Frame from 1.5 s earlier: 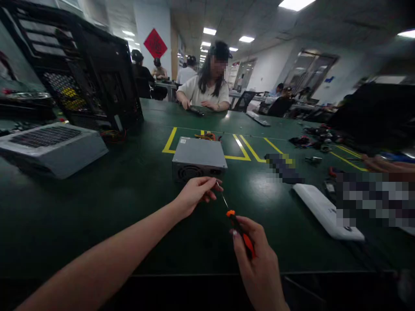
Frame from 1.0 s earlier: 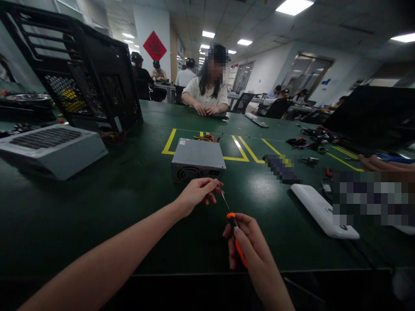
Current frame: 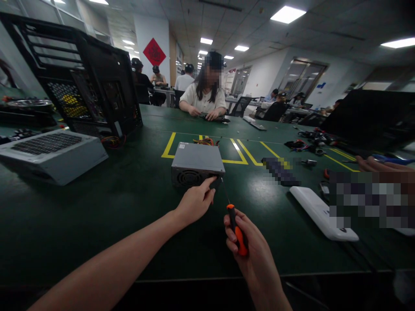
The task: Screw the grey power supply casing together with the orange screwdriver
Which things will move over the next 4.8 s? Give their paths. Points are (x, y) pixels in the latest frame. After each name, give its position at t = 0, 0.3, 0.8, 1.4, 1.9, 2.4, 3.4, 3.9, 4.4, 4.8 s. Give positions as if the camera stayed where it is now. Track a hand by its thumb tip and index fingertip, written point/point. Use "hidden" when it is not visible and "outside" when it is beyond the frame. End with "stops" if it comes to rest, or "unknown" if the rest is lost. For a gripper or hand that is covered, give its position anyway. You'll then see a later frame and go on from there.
orange and black screwdriver: (233, 219) (233, 219) (235, 219) (235, 219) (235, 220) (235, 218) (237, 224) (225, 233) (228, 231) (228, 236)
left hand: (214, 191)/(218, 178) (215, 192)/(218, 177) (218, 194)/(218, 176) (217, 189)/(218, 178) (216, 187)/(221, 182) (217, 189)/(221, 186) (211, 196)/(209, 201) (210, 174)/(207, 177) (212, 177)/(209, 177) (215, 182)/(213, 180)
right hand: (236, 215)/(230, 212) (234, 215)/(230, 210) (235, 215)/(232, 211) (236, 214)/(232, 211) (237, 216)/(232, 212) (237, 213)/(234, 210) (240, 222)/(234, 216) (226, 230)/(219, 223) (228, 228)/(223, 221) (225, 232)/(224, 227)

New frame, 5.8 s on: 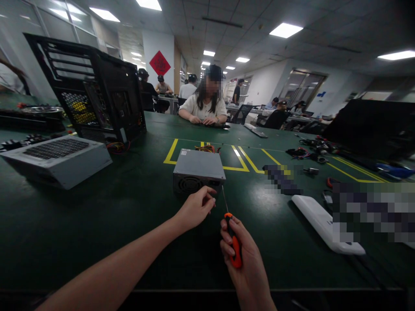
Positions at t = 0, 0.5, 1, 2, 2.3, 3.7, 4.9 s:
orange and black screwdriver: (231, 228) (231, 228) (228, 225) (228, 225) (227, 224) (242, 220) (238, 218)
left hand: (214, 200)/(217, 195) (216, 199)/(220, 189) (216, 199)/(220, 188) (211, 196)/(215, 187) (211, 194)/(216, 185) (212, 186)/(214, 173) (211, 185)/(215, 183)
right hand: (230, 220)/(230, 221) (231, 220)/(229, 221) (230, 216)/(226, 218) (229, 218)/(222, 214) (228, 219)/(221, 216) (237, 225)/(241, 216) (236, 221)/(236, 211)

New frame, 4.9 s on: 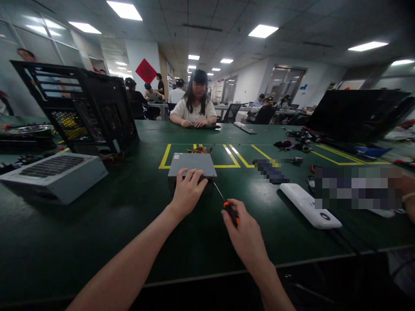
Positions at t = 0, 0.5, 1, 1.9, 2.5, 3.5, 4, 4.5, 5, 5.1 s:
orange and black screwdriver: (229, 209) (228, 209) (227, 217) (223, 215) stops
left hand: (203, 183)/(206, 181) (205, 184)/(206, 183) (203, 193)/(210, 189) (202, 192)/(210, 188) (204, 194)/(214, 185) stops
right hand: (227, 211)/(227, 203) (229, 214)/(227, 206) (225, 209)/(224, 211) (223, 210)/(216, 207) stops

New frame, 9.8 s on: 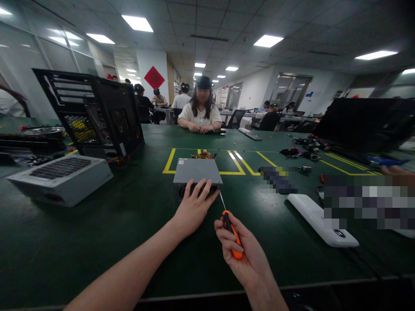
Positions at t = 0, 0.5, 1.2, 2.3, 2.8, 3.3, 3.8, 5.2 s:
orange and black screwdriver: (229, 224) (231, 224) (231, 223) (229, 224) (236, 220) (229, 209) (237, 218) (240, 213)
left hand: (208, 205)/(220, 191) (209, 204)/(220, 191) (208, 204)/(220, 190) (209, 204)/(220, 191) (209, 205)/(220, 191) (214, 201)/(220, 190) (221, 200)/(228, 198) (207, 202)/(219, 190)
right hand: (229, 216)/(224, 216) (230, 217)/(226, 216) (231, 217)/(228, 217) (230, 217)/(227, 217) (238, 219)/(237, 209) (226, 215)/(224, 214) (236, 223)/(239, 210) (239, 218)/(242, 209)

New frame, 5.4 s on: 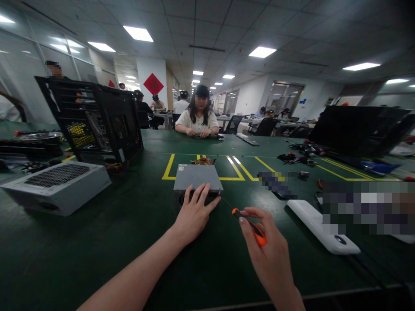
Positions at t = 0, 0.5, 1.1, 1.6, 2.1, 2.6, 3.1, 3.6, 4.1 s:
orange and black screwdriver: (243, 220) (244, 219) (243, 219) (240, 226) (229, 222) (228, 222) (225, 225) (227, 225) (227, 230)
left hand: (208, 210)/(221, 197) (208, 210)/(221, 197) (208, 211)/(221, 197) (210, 210)/(221, 197) (210, 211)/(219, 200) (210, 211)/(219, 200) (210, 211)/(215, 204) (206, 208)/(210, 207) (203, 198)/(209, 194)
right hand: (244, 223)/(245, 213) (245, 219)/(251, 210) (242, 223)/(242, 220) (242, 231)/(239, 225) (229, 229)/(225, 222) (227, 228)/(225, 221) (224, 231)/(222, 222) (224, 228)/(225, 218) (229, 235)/(222, 228)

